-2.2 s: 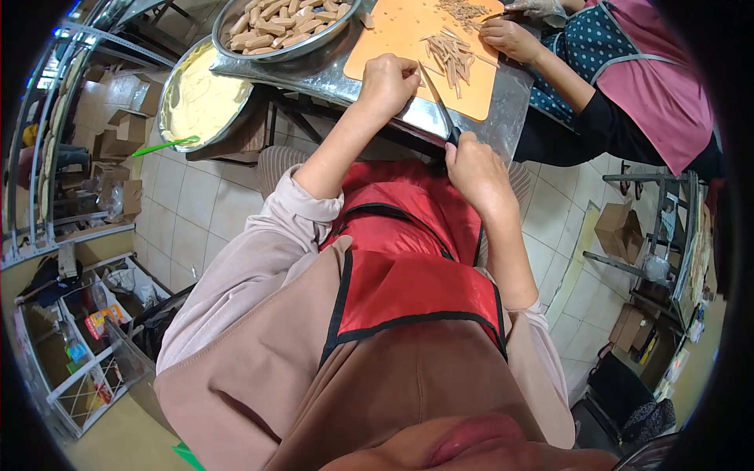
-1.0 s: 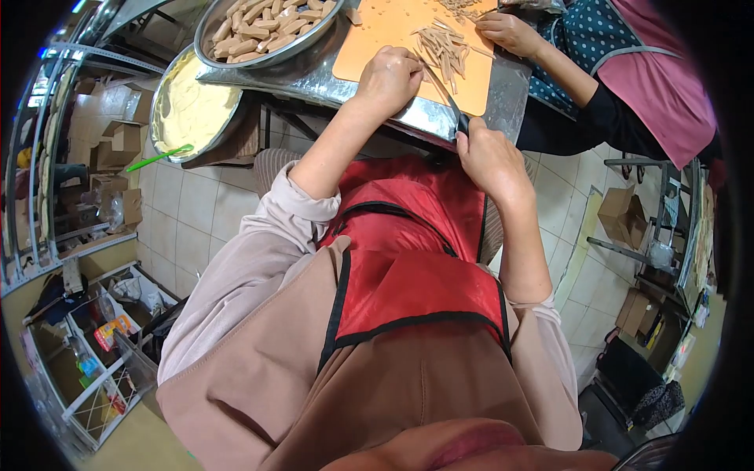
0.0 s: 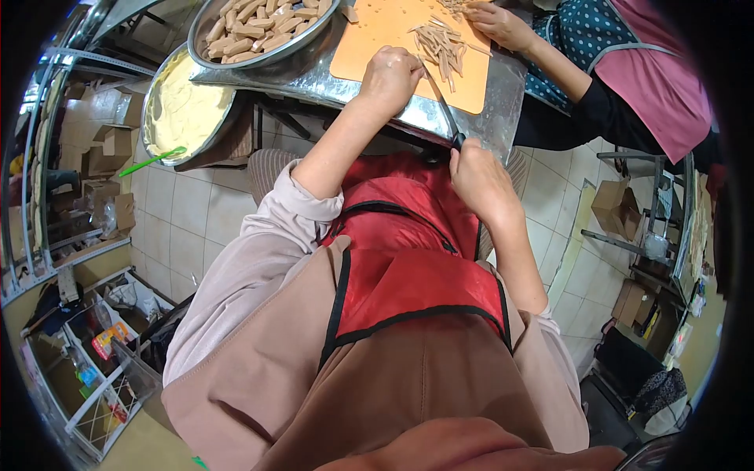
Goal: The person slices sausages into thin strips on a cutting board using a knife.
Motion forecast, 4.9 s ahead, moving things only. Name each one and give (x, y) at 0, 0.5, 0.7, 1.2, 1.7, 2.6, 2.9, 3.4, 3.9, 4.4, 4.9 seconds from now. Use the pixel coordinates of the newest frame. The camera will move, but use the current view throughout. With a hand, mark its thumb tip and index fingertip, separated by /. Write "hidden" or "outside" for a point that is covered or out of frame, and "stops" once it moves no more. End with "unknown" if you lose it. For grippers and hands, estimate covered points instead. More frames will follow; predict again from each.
black-handled kitchen knife: (448, 114) (443, 102) (442, 101) (455, 107) (443, 109) (446, 108) (435, 99) (442, 110) (442, 112) (455, 101) (439, 108)
left hand: (419, 71)/(417, 65) (419, 69)/(416, 64) (418, 71)/(416, 66) (412, 67)/(409, 60) (419, 76)/(416, 67) (417, 76)/(413, 70) (417, 77)/(413, 73) (414, 74)/(410, 70) (413, 74)/(410, 70) (395, 32)/(394, 25) (374, 19)/(372, 13)
right hand: (459, 150)/(469, 156) (452, 133)/(467, 142) (453, 137)/(466, 148) (464, 142)/(475, 147) (456, 143)/(469, 148) (461, 141)/(475, 146) (446, 130)/(460, 134) (456, 141)/(471, 148) (453, 143)/(467, 147) (462, 139)/(476, 141) (452, 140)/(467, 145)

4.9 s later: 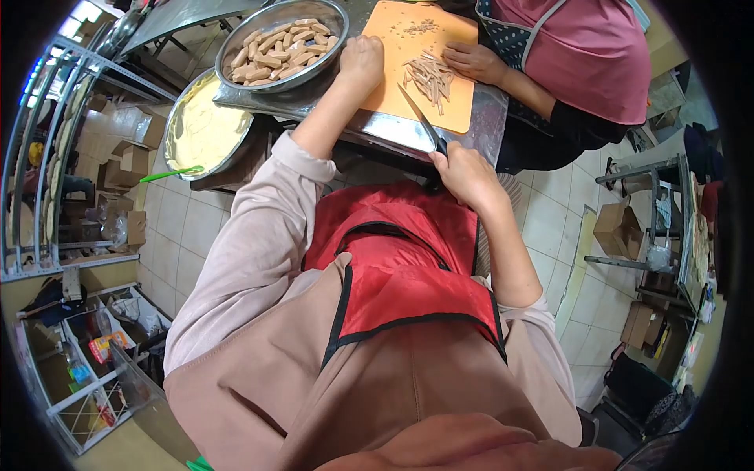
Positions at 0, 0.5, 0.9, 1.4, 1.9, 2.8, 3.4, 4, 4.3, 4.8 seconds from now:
black-handled kitchen knife: (428, 127) (438, 124) (436, 124) (435, 128) (429, 119) (427, 120) (435, 122) (435, 130) (449, 110) (447, 112)
flat sausage slice: (359, 40) (405, 93) (406, 96) (405, 97) (405, 95) (402, 95) (404, 95) (405, 95) hidden hidden
left hand: (373, 55)/(371, 50) (398, 90)/(394, 82) (404, 99)/(405, 91) stops
right hand: (439, 154)/(454, 160) (446, 150)/(460, 154) (445, 150)/(460, 155) (445, 154)/(461, 160) (440, 144)/(455, 148) (437, 144)/(454, 150) (446, 148)/(462, 153) (447, 152)/(462, 156) (461, 136)/(472, 141) (446, 140)/(453, 153)

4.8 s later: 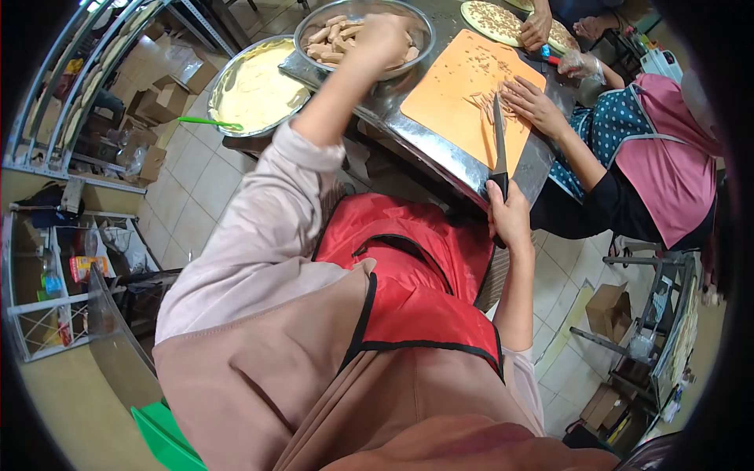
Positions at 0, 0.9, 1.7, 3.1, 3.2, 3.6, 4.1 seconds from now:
black-handled kitchen knife: (501, 155) (502, 153) (487, 161) (462, 154) (457, 158) (458, 160) (477, 156)
tan sausage: hidden (383, 23) (462, 123) (450, 122) (451, 124) (451, 121) (455, 119)
left hand: (402, 42)/(408, 29) (389, 23)/(384, 13) (458, 121)/(466, 107) (437, 122)/(434, 119) (438, 123)/(434, 120) (438, 124)/(435, 121) (390, 48)/(384, 47)
right hand: (492, 181)/(494, 194) (492, 185)/(492, 193) (483, 191)/(491, 206) (468, 186)/(480, 192) (462, 189)/(476, 194) (464, 185)/(475, 190) (476, 189)/(488, 197)

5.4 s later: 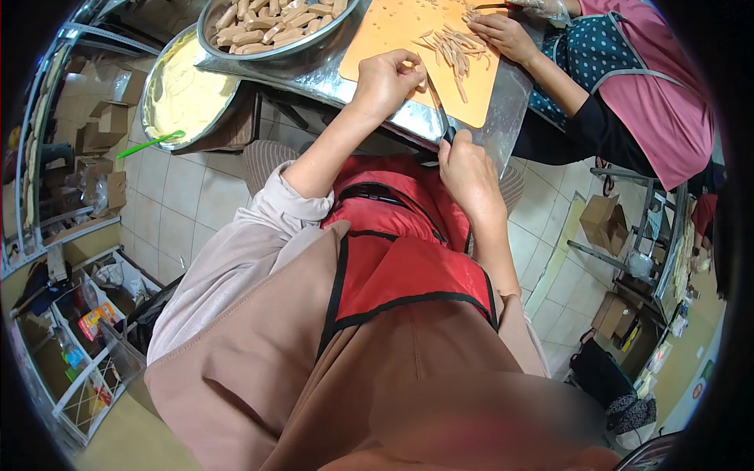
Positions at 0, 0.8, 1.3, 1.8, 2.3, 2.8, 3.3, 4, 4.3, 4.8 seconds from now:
black-handled kitchen knife: (442, 115) (432, 96) (444, 109) (434, 109) (442, 112) (438, 111) (424, 92) (466, 145) (456, 119) (443, 115)
tan sausage: (418, 80) (422, 82) (421, 83) (419, 83) (419, 84) (419, 83) (416, 81) (418, 90) (427, 66) (424, 86)
right hand: (444, 144)/(459, 150) (437, 127)/(451, 134) (446, 147)/(461, 156) (437, 141)/(452, 147) (446, 148)/(463, 157) (441, 147)/(459, 157) (430, 127)/(446, 132) (475, 187)/(488, 192) (459, 156)/(474, 162) (450, 150)/(465, 157)

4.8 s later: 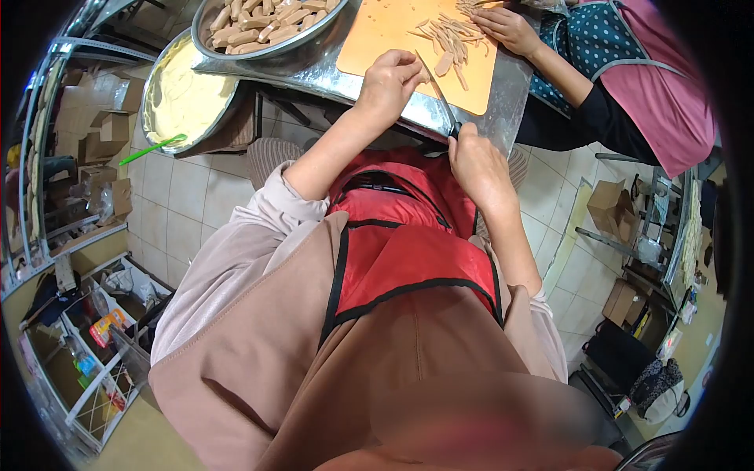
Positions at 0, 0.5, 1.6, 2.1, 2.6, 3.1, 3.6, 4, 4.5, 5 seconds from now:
black-handled kitchen knife: (444, 104) (436, 90) (447, 106) (436, 97) (445, 100) (437, 101) (431, 91) (448, 108) (495, 96) (482, 100)
oval sausage slice: (444, 64) (444, 64) (444, 64) (444, 64) (444, 64) (444, 64) (444, 64) (444, 64) (463, 57) (435, 46)
left hand: (422, 77)/(423, 62) (422, 76)/(421, 66) (417, 75)/(417, 67) (417, 75)/(416, 69) (415, 74)/(415, 68) (416, 74)/(415, 68) (416, 75)/(416, 71) (419, 71)/(416, 70) (464, 68)/(456, 48) (441, 58)/(436, 38)
right hand: (453, 139)/(469, 145) (447, 123)/(463, 128) (454, 143)/(468, 149) (445, 134)/(462, 140) (452, 139)/(469, 145) (448, 138)/(466, 144) (446, 124)/(460, 128) (461, 142)/(476, 146) (490, 137)/(499, 146) (481, 139)/(490, 151)

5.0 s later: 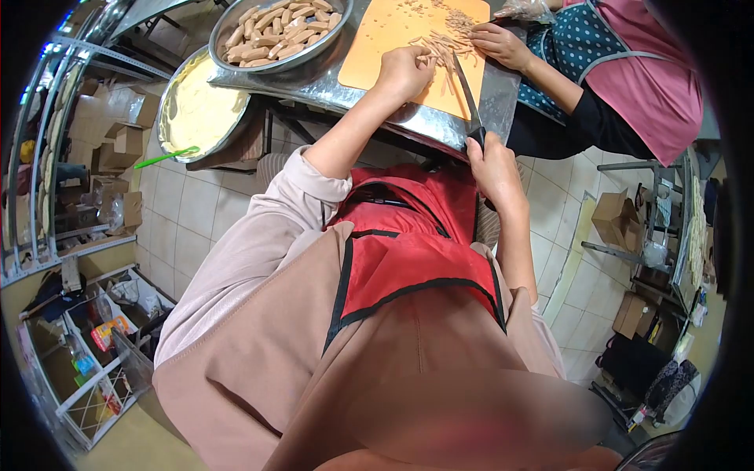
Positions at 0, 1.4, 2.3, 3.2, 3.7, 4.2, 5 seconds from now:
black-handled kitchen knife: (470, 104) (427, 101) (424, 102) (435, 109) (428, 107) (437, 113) (463, 81)
oval sausage slice: (425, 59) (412, 78) (412, 80) (413, 80) (411, 78) (413, 77) hidden
left hand: (431, 69)/(427, 52) (412, 77)/(406, 68) (409, 76)/(406, 70) (407, 78)/(405, 72) (408, 77)/(405, 73) (408, 74)/(405, 73) (272, 10)/(269, 6)
right hand: (471, 140)/(482, 153) (434, 128)/(450, 137) (427, 130)/(443, 140) (439, 140)/(455, 149) (435, 134)/(452, 141) (451, 147)/(465, 152) (456, 111)/(458, 126)

